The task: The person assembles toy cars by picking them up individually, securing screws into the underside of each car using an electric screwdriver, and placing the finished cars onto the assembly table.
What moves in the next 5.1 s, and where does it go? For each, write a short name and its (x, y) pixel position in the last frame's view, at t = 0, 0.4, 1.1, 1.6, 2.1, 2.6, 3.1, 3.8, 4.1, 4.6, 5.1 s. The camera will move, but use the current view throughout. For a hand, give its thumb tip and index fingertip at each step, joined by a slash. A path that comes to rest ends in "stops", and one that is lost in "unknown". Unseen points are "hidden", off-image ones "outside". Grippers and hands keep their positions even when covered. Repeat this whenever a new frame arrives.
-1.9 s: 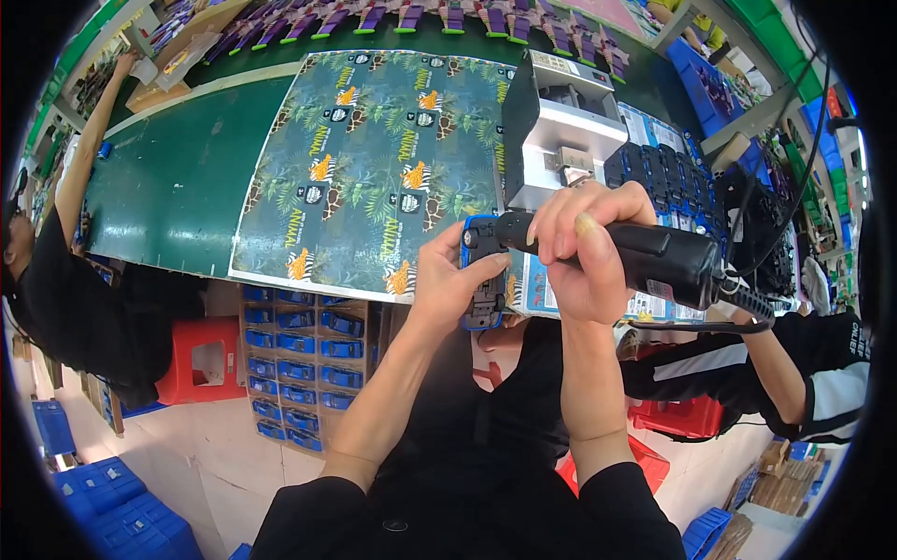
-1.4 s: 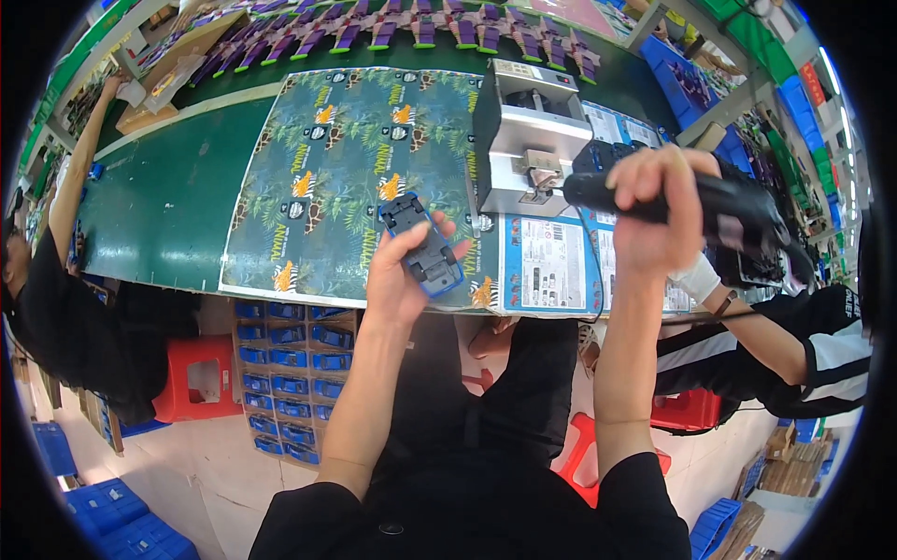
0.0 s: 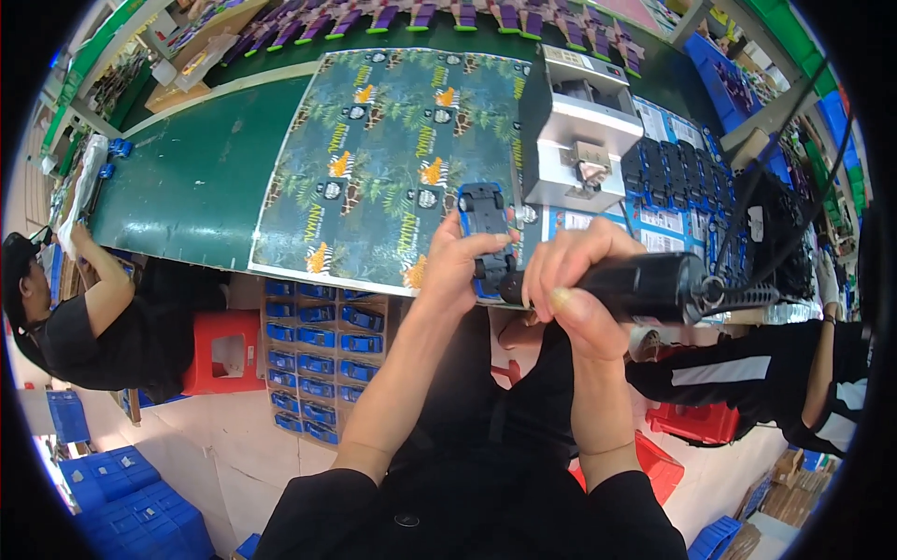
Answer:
black electric screwdriver: (617, 287) (613, 295) (680, 325) (704, 324) (740, 395) (762, 363) (686, 157) (660, 231) (635, 232) (642, 247) (686, 160)
blue toy car with black underside: (486, 239) (485, 241) (461, 210) (220, 136) hidden hidden hidden hidden hidden hidden hidden
blue toy car with black underside: hidden hidden hidden hidden (705, 249) (600, 264) (498, 254) (512, 264) (511, 267) (511, 270) (487, 240)
left hand: (504, 239)/(493, 204) (502, 239)/(494, 207) (465, 257)/(476, 190) (440, 233)/(438, 199) (717, 251)/(693, 235) (620, 251)/(613, 238) (507, 223)/(510, 222) (529, 242)/(526, 225) (534, 252)/(528, 228) (533, 255)/(529, 231) (502, 237)/(492, 202)
right hand: (552, 295)/(572, 282) (560, 304)/(577, 287) (688, 321)/(681, 305) (676, 328)/(674, 314) (707, 410)/(711, 385) (754, 367)/(747, 343) (639, 112)/(644, 135) (657, 199)/(659, 187) (585, 195)/(598, 204) (622, 214)/(622, 220) (654, 116)/(664, 125)

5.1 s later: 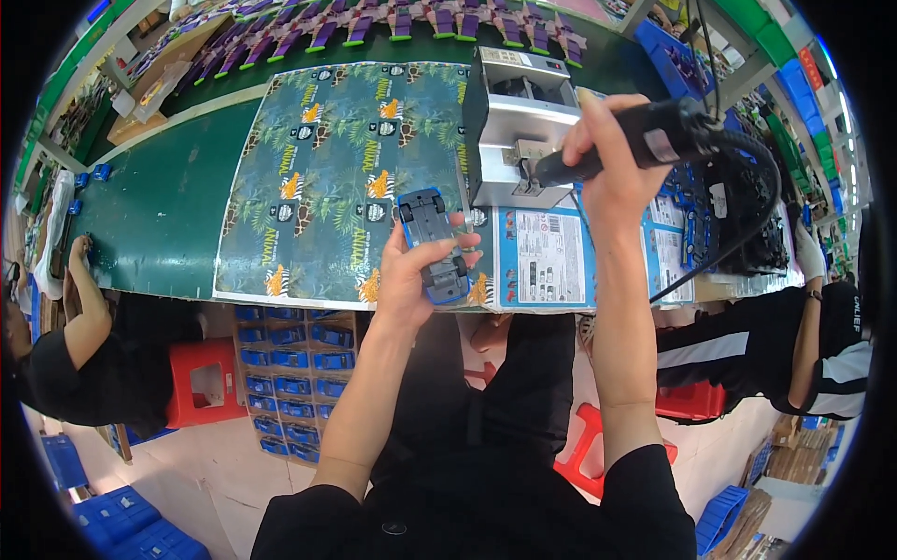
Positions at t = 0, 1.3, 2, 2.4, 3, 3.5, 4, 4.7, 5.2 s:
black electric screwdriver: (624, 144) (564, 271) (560, 286) (629, 307) (653, 318) (724, 372) (727, 367) (663, 353) (652, 346)
blue toy car with black underside: (435, 248) (441, 245) (441, 247) (418, 219) (117, 223) hidden hidden hidden hidden
blue toy car with black underside: hidden hidden hidden hidden hidden (675, 231) (648, 248) (508, 311) (494, 318)
left hand: (449, 243)/(437, 210) (457, 242)/(444, 215) (453, 234)/(449, 216) (432, 263)/(428, 190) (391, 279)/(383, 242) (673, 230)/(646, 213) (653, 233)/(639, 225) (522, 271)/(527, 271) (480, 263)/(509, 278)
right hand: (585, 104)/(598, 111) (503, 266)/(516, 257) (500, 299)/(522, 279) (656, 317)/(636, 284) (662, 316)/(648, 294) (690, 398)/(695, 369) (713, 393)/(710, 359) (678, 371)/(658, 345) (670, 361)/(649, 335)

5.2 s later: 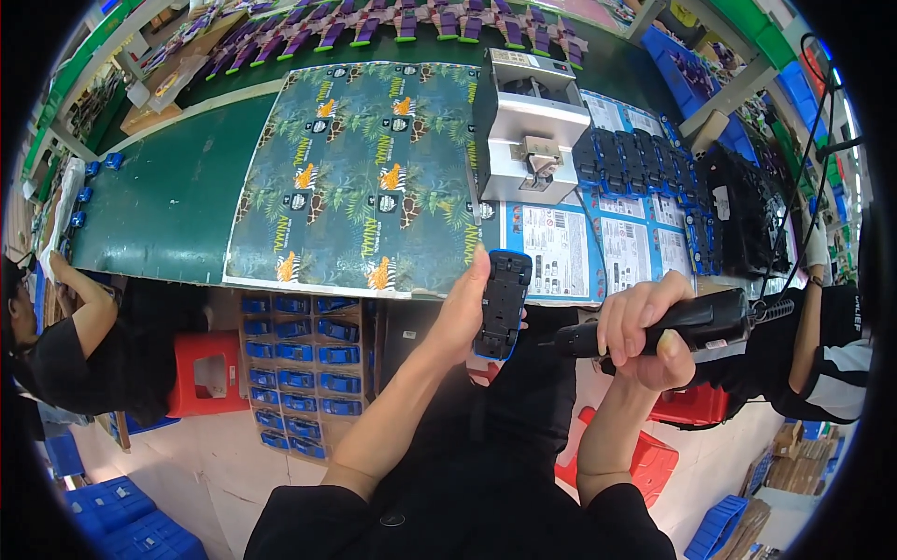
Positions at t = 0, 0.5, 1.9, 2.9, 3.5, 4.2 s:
black electric screwdriver: (656, 328) (677, 278) (631, 148) (629, 201) (595, 107) (604, 218)
blue toy car with black underside: (502, 305) (497, 311) (463, 272) (471, 277) stops
left hand: (490, 253)/(517, 270) (517, 271)/(519, 278) (467, 229)/(471, 224) (482, 240)/(480, 234) (481, 240)/(479, 236) (488, 243)/(486, 238)
right hand: (673, 341)/(653, 318) (699, 281)/(690, 245) (598, 104)/(594, 119) (624, 160)/(609, 160) (547, 77)/(562, 91) (580, 182)/(572, 180)

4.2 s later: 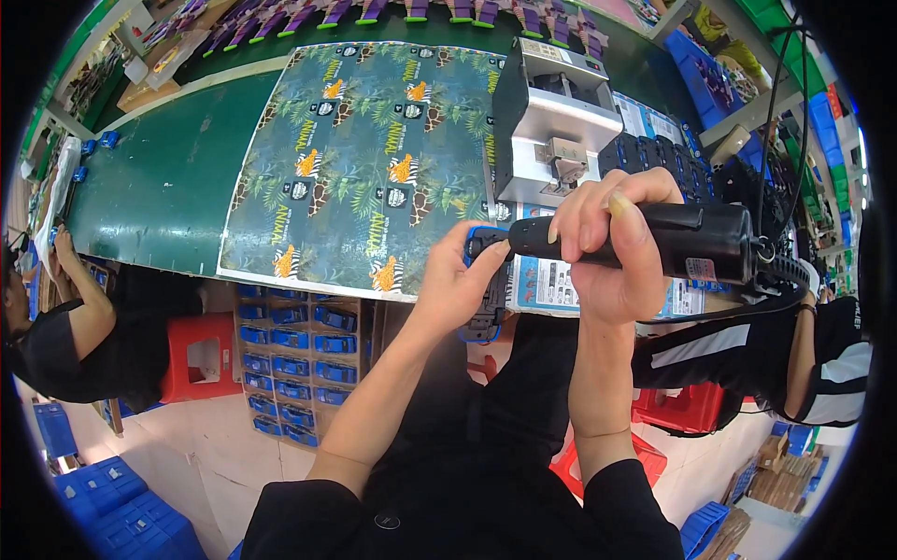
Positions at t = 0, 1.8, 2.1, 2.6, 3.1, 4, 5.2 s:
black electric screwdriver: (634, 239) (623, 252) (637, 238) (648, 224) (630, 215) (630, 215) hidden
blue toy car with black underside: (484, 284) (475, 294) (480, 286) (496, 360) (489, 407) (491, 415) (491, 419)
left hand: (504, 248)/(500, 241) (512, 278)/(499, 250) (507, 250)/(501, 242) (521, 331)/(518, 313) (512, 392)/(507, 378) (502, 424)/(500, 400) (509, 437)/(504, 409)
right hand: (625, 209)/(615, 204) (612, 273)/(596, 228) (612, 242)/(606, 221) (669, 196)/(658, 200) (584, 349)/(590, 339) (497, 419)/(508, 409) (503, 428)/(507, 420)

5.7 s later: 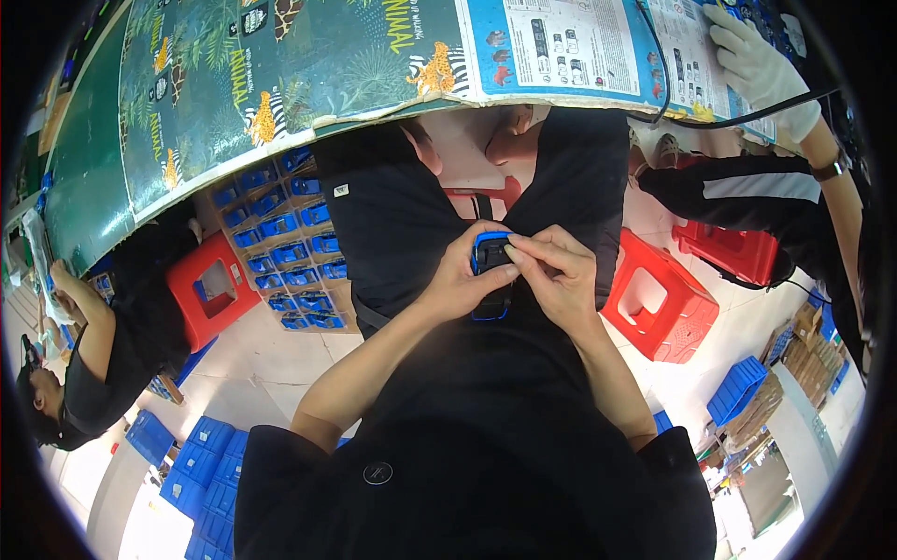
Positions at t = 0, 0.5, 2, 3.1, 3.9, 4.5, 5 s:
blue toy car with black underside: (491, 273) (489, 272) (493, 290) (339, 143) (388, 47) (396, 48) (395, 59)
left hand: (518, 269)/(511, 240) (508, 255)/(507, 237) (498, 311)/(504, 284) (321, 93)/(339, 48) outside outside (422, 2)/outside
right hand: (514, 258)/(512, 241) (503, 234)/(500, 224) (479, 306)/(483, 273) unknown

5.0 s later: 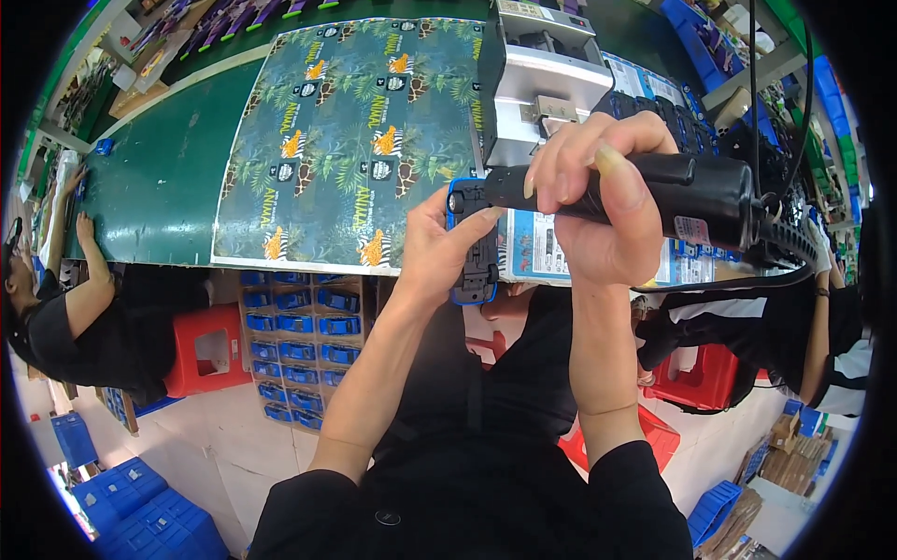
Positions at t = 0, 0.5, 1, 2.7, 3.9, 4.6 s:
black electric screwdriver: (624, 192) (636, 175) (670, 258) (663, 274) (611, 223) (694, 295)
blue toy car with black underside: (472, 242) (476, 241) (466, 220) (473, 229) (473, 242) (463, 149)
left hand: (496, 213)/(496, 200) (498, 214)/(498, 201) (479, 186)/(476, 180) (491, 202)/(488, 188) (498, 219)/(500, 200) (496, 201)/(475, 129)
right hand: (612, 157)/(597, 149) (594, 156)/(600, 147) (766, 268)/(719, 221) (722, 318)/(690, 252) (565, 256)/(589, 209) (729, 326)/(703, 261)

